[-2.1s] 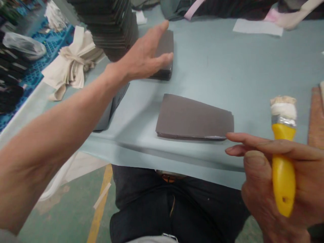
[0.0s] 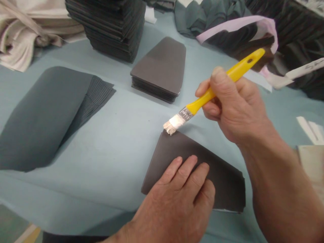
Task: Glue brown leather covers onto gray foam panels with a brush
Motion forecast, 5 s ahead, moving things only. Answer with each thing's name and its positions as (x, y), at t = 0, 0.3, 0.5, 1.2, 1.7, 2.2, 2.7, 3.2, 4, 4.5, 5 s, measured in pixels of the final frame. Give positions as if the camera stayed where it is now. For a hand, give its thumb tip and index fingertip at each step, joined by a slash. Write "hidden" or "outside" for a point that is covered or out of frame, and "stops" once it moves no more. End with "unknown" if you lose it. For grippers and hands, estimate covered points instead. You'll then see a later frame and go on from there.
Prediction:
yellow-handled glue brush: (213, 92) (203, 94) (205, 93) (203, 80) (201, 81) (198, 85) (212, 94) (230, 101) (266, 117) (283, 127) (310, 144)
left hand: (209, 200)/(208, 183) (208, 199)/(208, 183) (209, 201)/(209, 183) (210, 205)/(211, 182) (209, 199)/(210, 183) (208, 198)/(210, 182) (208, 204)/(211, 182) (204, 206)/(209, 181) (201, 202)/(210, 180) (203, 196)/(208, 178) (203, 199)/(208, 175)
right hand: (220, 55)/(192, 99) (192, 68)/(189, 107) (184, 77)/(193, 107) (175, 55)/(187, 99) (188, 52)/(187, 96) (190, 38)/(185, 98) (194, 78)/(195, 111) (211, 89)/(206, 119) (237, 107)/(236, 134) (259, 118)/(254, 144) (280, 134)/(275, 157)

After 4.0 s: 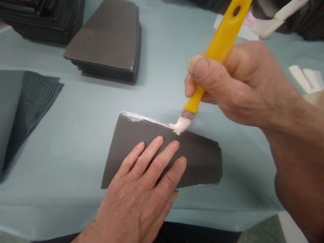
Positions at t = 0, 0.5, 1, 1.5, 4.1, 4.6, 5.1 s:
yellow-handled glue brush: (210, 68) (239, 78) (274, 92) outside hidden hidden hidden
left hand: (176, 184)/(183, 160) (174, 179)/(181, 159) (174, 181)/(180, 156) (175, 183)/(181, 155) (160, 151)/(168, 166) unknown
right hand: (170, 64)/(189, 103) (209, 73)/(214, 109) (237, 88)/(241, 120) (314, 98)/(294, 133) unknown

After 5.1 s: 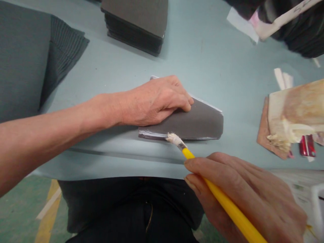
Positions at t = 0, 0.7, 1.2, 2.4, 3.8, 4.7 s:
yellow-handled glue brush: (218, 193) (249, 177) (266, 169) hidden hidden (304, 158)
left hand: (185, 108)/(185, 120) (184, 107)/(191, 116) (190, 109)/(192, 116) (190, 110)/(190, 113) (187, 108)/(191, 113) (183, 107)/(191, 115)
right hand: (193, 179)/(187, 170) (222, 167)/(211, 161) (235, 156)/(233, 156) unknown

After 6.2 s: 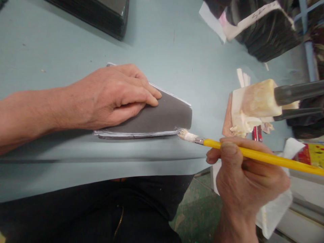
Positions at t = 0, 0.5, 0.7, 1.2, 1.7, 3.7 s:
yellow-handled glue brush: (251, 154) (252, 151) (245, 154) (239, 155) (236, 156) (148, 166)
right hand: (216, 138)/(214, 145) (220, 137)/(216, 145) (211, 139)/(210, 146) (209, 139)/(205, 148) (208, 139)/(206, 147) (122, 143)/(123, 156)

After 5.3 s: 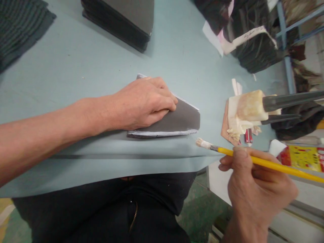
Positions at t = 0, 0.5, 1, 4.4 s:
yellow-handled glue brush: (258, 161) (259, 183) (243, 178) (280, 197)
right hand: (233, 145)/(229, 155) (241, 165)/(236, 165) (229, 166)/(226, 163) (234, 211)/(235, 180)

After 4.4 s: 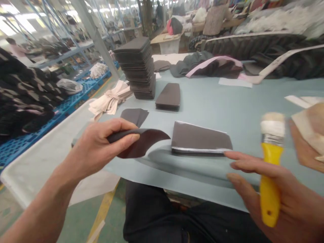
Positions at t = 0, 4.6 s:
yellow-handled glue brush: (271, 169) (230, 202)
dark gray-backed leather cover: (139, 142) (153, 188)
right hand: (229, 175)/(238, 164) (205, 202)/(216, 204)

